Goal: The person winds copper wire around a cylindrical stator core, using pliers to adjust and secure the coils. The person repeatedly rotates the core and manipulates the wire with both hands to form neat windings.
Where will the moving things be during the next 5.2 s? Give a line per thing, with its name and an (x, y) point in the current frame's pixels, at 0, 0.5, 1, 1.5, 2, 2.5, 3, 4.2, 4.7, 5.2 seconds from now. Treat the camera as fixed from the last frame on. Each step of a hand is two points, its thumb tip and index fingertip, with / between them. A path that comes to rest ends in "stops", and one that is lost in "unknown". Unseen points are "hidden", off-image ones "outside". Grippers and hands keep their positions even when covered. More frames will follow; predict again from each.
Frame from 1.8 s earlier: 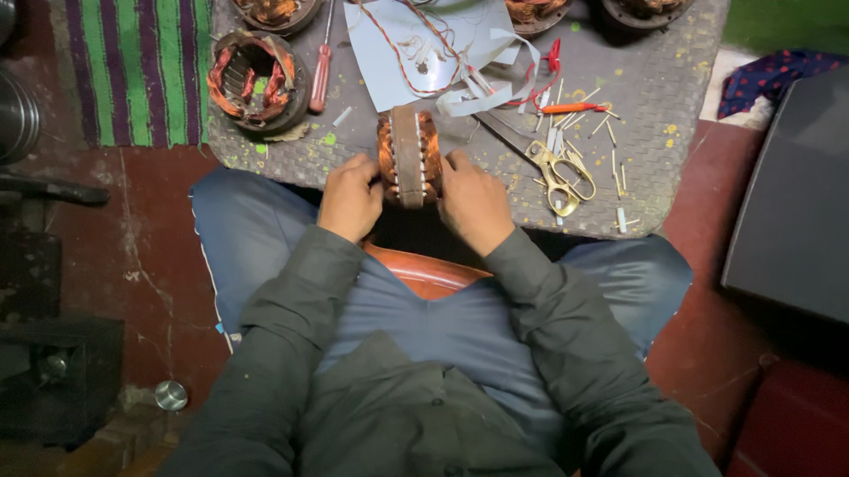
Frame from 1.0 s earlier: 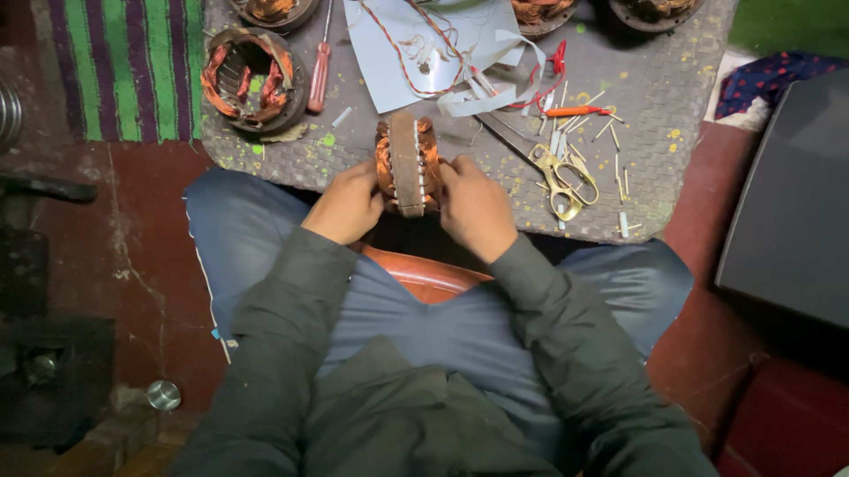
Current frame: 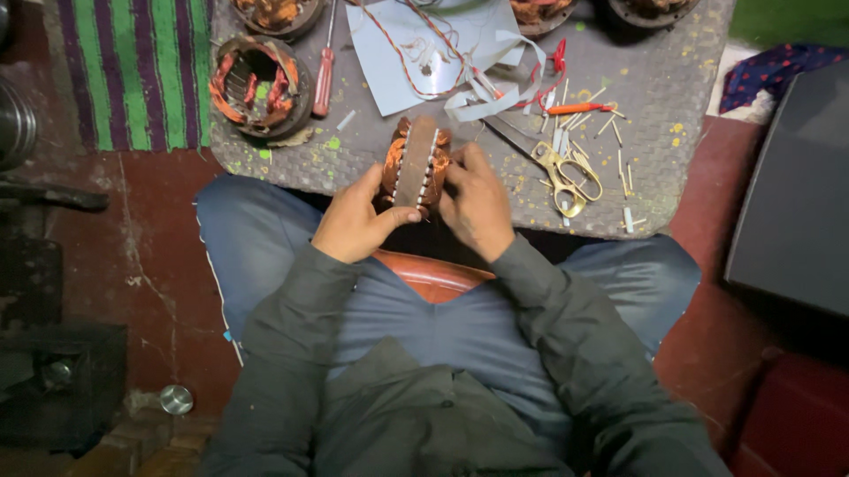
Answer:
stator core with copper windings: (417, 164) (411, 159) (417, 156) (416, 160) (416, 163) (413, 165) (417, 156) (426, 160) (426, 159) (442, 157)
left hand: (417, 215)/(399, 181) (412, 212)/(398, 175) (412, 210)/(398, 172) (414, 212)/(399, 172) (414, 216)/(402, 178) (418, 216)/(404, 172) (421, 210)/(418, 174) (425, 215)/(416, 175) (428, 216)/(409, 185) (424, 215)/(406, 177)
right hand: (438, 193)/(435, 175) (436, 189)/(431, 172) (434, 185)/(430, 170) (432, 189)/(430, 173) (425, 187)/(424, 174) (427, 189)/(426, 166) (427, 183)/(437, 171) (432, 184)/(428, 168) (447, 173)/(447, 160) (498, 128)/(470, 121)

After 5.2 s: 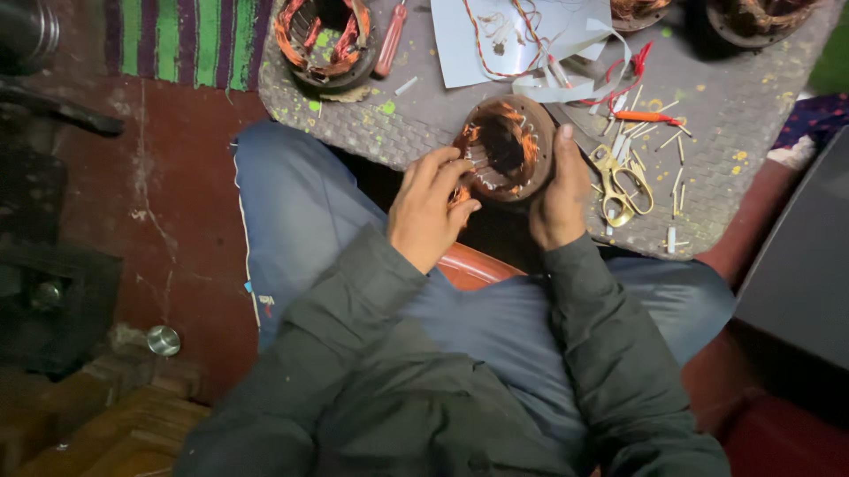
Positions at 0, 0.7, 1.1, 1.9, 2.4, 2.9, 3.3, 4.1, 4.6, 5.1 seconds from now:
stator core with copper windings: (505, 148) (508, 149) (506, 151) (511, 154) (509, 150) (507, 152) (507, 151) (508, 153) (504, 154) (481, 153)
copper wire coil loop: (459, 196) (442, 158) (437, 159) (473, 165) (497, 170) (488, 171) (486, 167) (489, 166) (483, 164) (424, 169)
left hand: (474, 206)/(466, 163) (451, 193)/(462, 176) (453, 198)/(459, 182) (489, 160)/(467, 136) (479, 185)/(485, 174) (478, 185)/(463, 148) (470, 160)/(455, 156) (483, 163)/(484, 151) (469, 174)/(475, 162) (461, 156)/(432, 115)
right hand: (573, 127)/(539, 115) (576, 129)/(543, 134) (573, 131)/(544, 146) (575, 133)/(542, 142) (573, 133)/(542, 147) (571, 134)/(539, 147) (570, 134)/(539, 150) (570, 135)/(536, 145) (567, 139)/(537, 147) (491, 173)/(500, 150)

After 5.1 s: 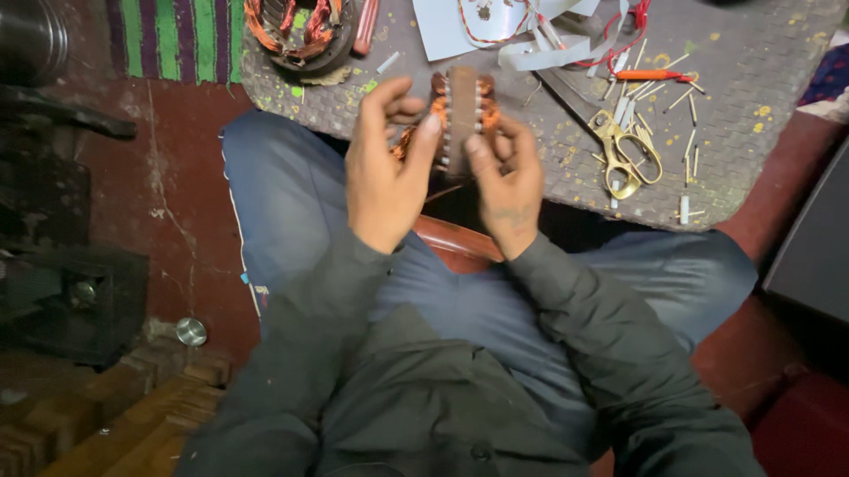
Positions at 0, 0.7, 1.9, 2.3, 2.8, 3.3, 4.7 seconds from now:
stator core with copper windings: (462, 122) (442, 121) (462, 115) (448, 119) stops
copper wire coil loop: (403, 143) hidden hidden (482, 121) (482, 121) (485, 138) (479, 129)
left hand: (435, 124)/(404, 84) (428, 95)/(418, 73) (462, 116)/(455, 81) (436, 90)/(431, 66) (434, 79)/(424, 58) (436, 72)/(424, 59) (437, 84)/(429, 61)
right hand: (477, 144)/(487, 118) (477, 184)/(459, 157) (464, 155)/(465, 131) (472, 151)/(476, 145) (471, 156)/(475, 148) (478, 175)/(485, 160) (490, 135)/(499, 130)

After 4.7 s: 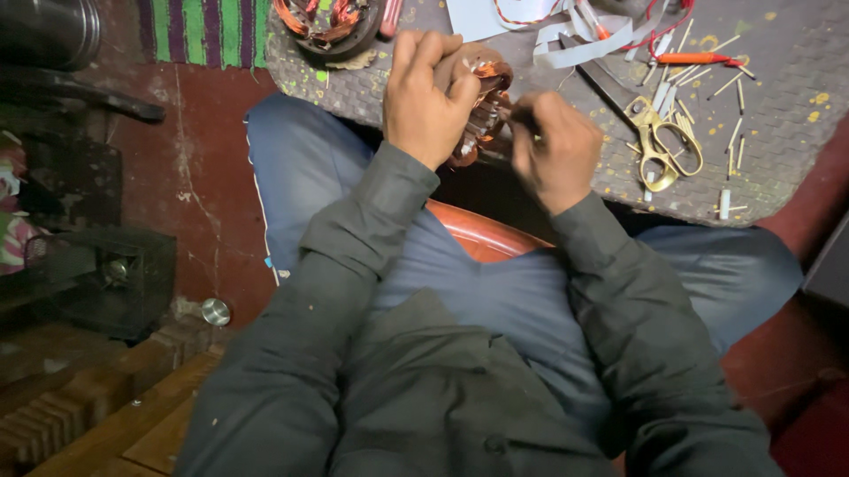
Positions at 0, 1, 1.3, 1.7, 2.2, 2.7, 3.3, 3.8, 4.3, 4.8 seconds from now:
stator core with copper windings: (475, 101) (487, 95) (491, 101) (496, 111) (490, 118) (487, 121) (484, 110) (487, 108) (502, 95) (484, 72)
copper wire coil loop: (504, 114) (524, 116) (532, 121) (542, 115) (538, 116) (537, 114) (528, 105) (528, 112) (522, 103) (516, 94)
left hand: (462, 67)/(454, 43) (486, 79)/(478, 51) (502, 92)/(488, 57) (484, 87)/(463, 52) (465, 116)/(468, 91) (464, 98)/(462, 86) (450, 90)/(454, 75) (461, 87)/(457, 79) (455, 79)/(456, 52) (481, 92)/(452, 74)
right hand: (515, 120)/(524, 114) (480, 144)/(491, 136) (487, 139)/(494, 128) (512, 140)/(520, 147) (516, 154)/(519, 149) (512, 160)/(519, 151) (507, 140)/(511, 125) (509, 151)/(518, 143) (498, 145)/(512, 139) (513, 116)/(516, 108)

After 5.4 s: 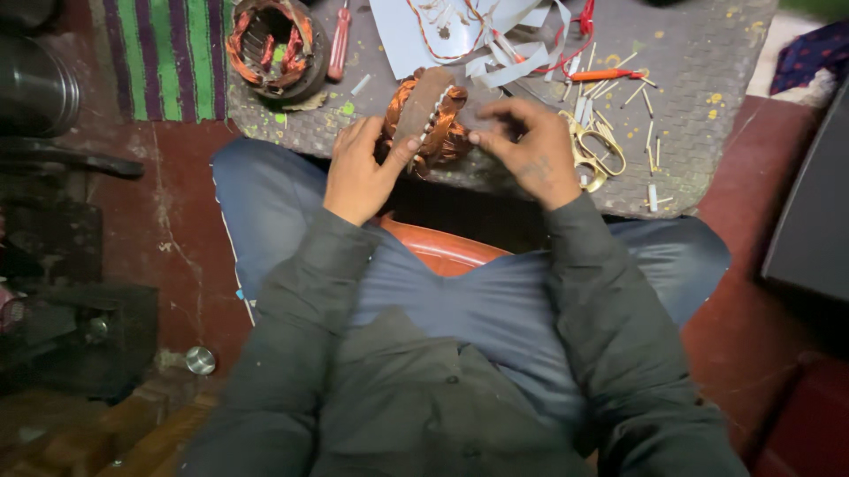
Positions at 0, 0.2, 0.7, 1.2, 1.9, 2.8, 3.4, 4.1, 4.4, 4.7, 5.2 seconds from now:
copper wire coil loop: (455, 143) (459, 136) (466, 136) (482, 135) (483, 146) (494, 140) (506, 144) (503, 125) (501, 117) (501, 117) (383, 143)
left hand: (417, 142)/(388, 135) (418, 146)/(395, 122) (376, 153)/(381, 138) (374, 152)/(383, 140) (372, 143)/(380, 132) (370, 151)/(397, 136) (376, 152)/(388, 141) (378, 155)/(389, 131) (379, 155)/(396, 130) (380, 151)/(394, 129) (365, 137)/(376, 121)
right hand: (473, 143)/(480, 119) (457, 146)/(463, 113) (494, 133)/(491, 126) (481, 149)/(485, 125) (524, 106)/(516, 109) (534, 101)/(539, 113) (453, 180)/(453, 150) (436, 165)/(436, 147) (440, 156)/(430, 135) (435, 152)/(428, 132) (434, 168)/(446, 131)

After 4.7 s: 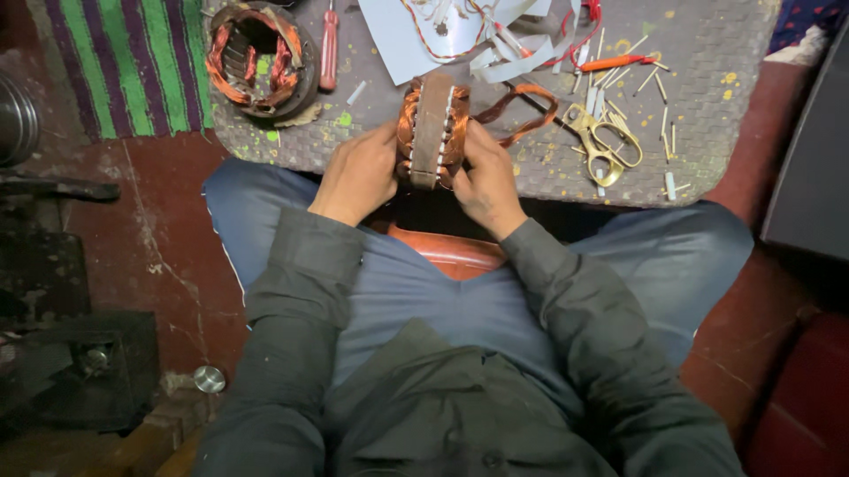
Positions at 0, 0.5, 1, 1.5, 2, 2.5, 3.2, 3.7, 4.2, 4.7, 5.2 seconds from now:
stator core with copper windings: (432, 131) (432, 122) (441, 122) (459, 118) (444, 121) (421, 135) (431, 140) (444, 135) (440, 136) (445, 130) (449, 132)
copper wire coil loop: (515, 115) (389, 151) (347, 166) (335, 167) (309, 146) stops
left hand: (386, 160)/(401, 135) (371, 147)/(381, 128) (278, 208)/(302, 194) (245, 188)/(285, 179) (410, 115)/(411, 73) (405, 105)/(415, 82) (419, 107)/(432, 83) (421, 120)/(430, 84) (424, 120)/(426, 92) (422, 118)/(425, 85) (421, 118)/(418, 82)
right hand: (448, 159)/(440, 139) (448, 175)/(457, 134) (469, 164)/(478, 129) (498, 153)/(498, 118) (463, 179)/(475, 133) (499, 118)/(497, 112) (469, 132)/(469, 114) (466, 142)/(470, 128) (454, 141)/(462, 122) (443, 140)/(452, 129) (488, 157)/(479, 134)

